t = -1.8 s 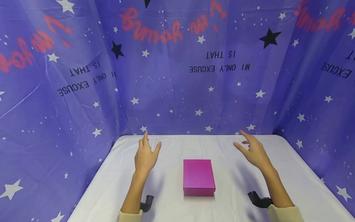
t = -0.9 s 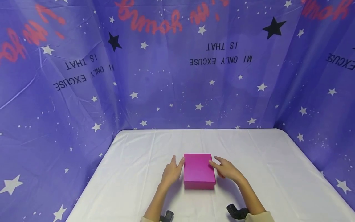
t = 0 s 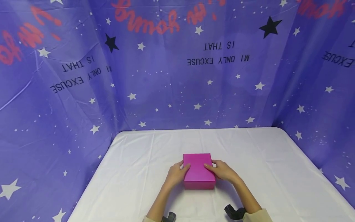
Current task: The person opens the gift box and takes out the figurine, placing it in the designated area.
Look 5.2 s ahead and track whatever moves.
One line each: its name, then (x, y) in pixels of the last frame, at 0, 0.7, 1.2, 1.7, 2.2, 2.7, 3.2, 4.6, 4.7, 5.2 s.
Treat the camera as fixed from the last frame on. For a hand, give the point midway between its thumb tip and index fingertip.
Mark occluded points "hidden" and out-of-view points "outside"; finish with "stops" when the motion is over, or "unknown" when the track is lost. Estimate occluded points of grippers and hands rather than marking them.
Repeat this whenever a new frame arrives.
magenta gift box lid: (199, 168) (198, 163) (188, 155) (178, 145) (177, 142) (171, 147) (161, 156) (156, 171) stops
left hand: (186, 163) (184, 159) (175, 152) (166, 147) (167, 146) (162, 153) (151, 163) (148, 175) stops
right hand: (206, 164) (205, 158) (196, 148) (189, 144) (187, 146) (181, 153) (170, 164) (165, 175) stops

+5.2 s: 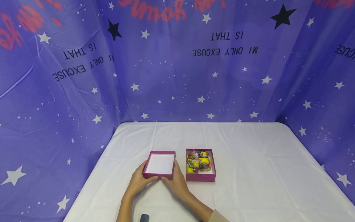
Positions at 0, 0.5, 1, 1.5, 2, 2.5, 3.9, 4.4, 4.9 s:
left hand: (151, 169) (151, 171) (151, 171) (149, 162) (163, 150) (185, 157) (193, 163) unknown
right hand: (168, 169) (169, 170) (170, 172) (168, 180) (188, 159) (209, 160) (204, 150) (196, 155) (195, 157)

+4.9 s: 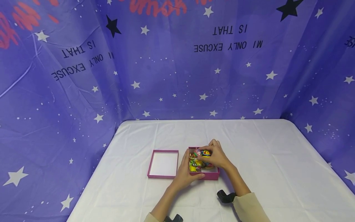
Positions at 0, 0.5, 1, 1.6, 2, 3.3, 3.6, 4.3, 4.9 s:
small pink figurine with green wreath: (199, 152) (198, 152) (196, 149) (219, 146) (231, 150) (231, 158) stops
right hand: (197, 155) (197, 155) (196, 152) (218, 148) (230, 153) (226, 152) (215, 153) (207, 157) (207, 157)

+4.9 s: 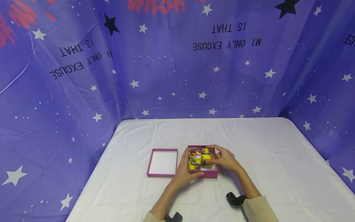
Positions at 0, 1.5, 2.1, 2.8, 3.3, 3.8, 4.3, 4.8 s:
yellow figurine with dark blue hood and strap: (206, 155) (213, 147) (241, 145) (246, 154) (245, 155) stops
right hand: (206, 156) (213, 148) (243, 145) (249, 154) (247, 156) (246, 158) (249, 151) (216, 147)

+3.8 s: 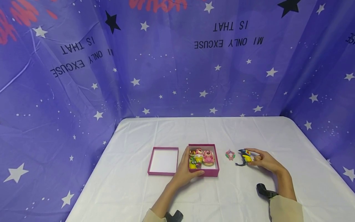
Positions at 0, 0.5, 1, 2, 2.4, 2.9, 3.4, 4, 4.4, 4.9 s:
right hand: (247, 157) (250, 150) (217, 146) (194, 165) (194, 166) (194, 166) (194, 166) (194, 165) (193, 164) (193, 162)

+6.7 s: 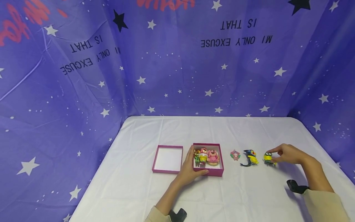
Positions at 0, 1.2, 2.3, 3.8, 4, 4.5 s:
right hand: (268, 158) (242, 143) (203, 157) (203, 158) stops

